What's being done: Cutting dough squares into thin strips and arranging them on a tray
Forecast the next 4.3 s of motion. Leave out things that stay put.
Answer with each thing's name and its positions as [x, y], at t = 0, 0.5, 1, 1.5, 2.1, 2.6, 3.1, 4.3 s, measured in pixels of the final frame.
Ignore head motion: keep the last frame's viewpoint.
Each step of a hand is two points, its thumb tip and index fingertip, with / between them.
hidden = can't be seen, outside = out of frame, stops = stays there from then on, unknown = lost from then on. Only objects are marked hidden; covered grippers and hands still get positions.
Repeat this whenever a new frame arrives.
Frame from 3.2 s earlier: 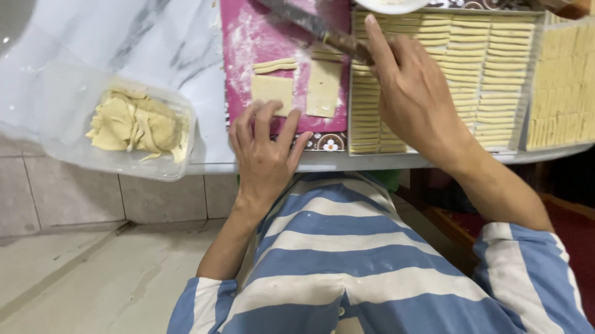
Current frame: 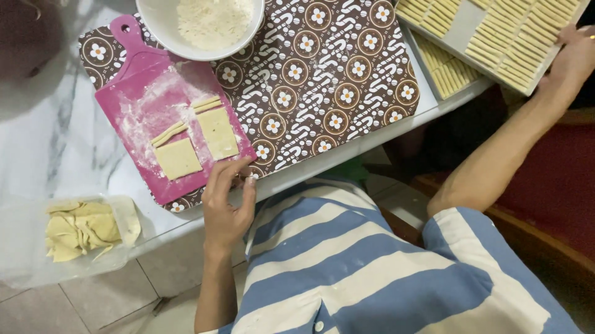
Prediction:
pink cutting board: [173, 125] [173, 125] [173, 125] [159, 133] [168, 124] [175, 161] [191, 165] [261, 108]
kitchen knife: hidden hidden hidden [187, 88] [154, 89] [195, 124] [236, 122] [308, 69]
metal tray of dough strips: [491, 28] [452, 43] [284, 109] stops
left hand: [251, 180]/[249, 159] [235, 159]/[222, 146] [249, 161]/[222, 145] [230, 159]/[142, 147] [221, 181]/[148, 170] [192, 217]/[137, 203] [189, 205]/[145, 196] [304, 182]/[241, 120]

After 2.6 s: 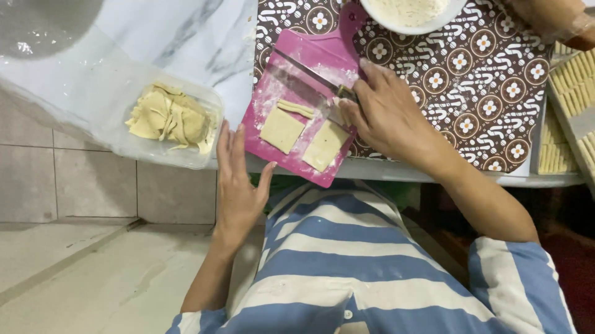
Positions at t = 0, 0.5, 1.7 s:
pink cutting board: [305, 104] [320, 114] [393, 96]
kitchen knife: [324, 82] [365, 98] [455, 85]
left hand: [275, 161]/[243, 124] [278, 149]/[258, 121] [374, 182]/[366, 98]
right hand: [345, 104]/[361, 104] [389, 137]/[391, 115] [479, 121]/[471, 91]

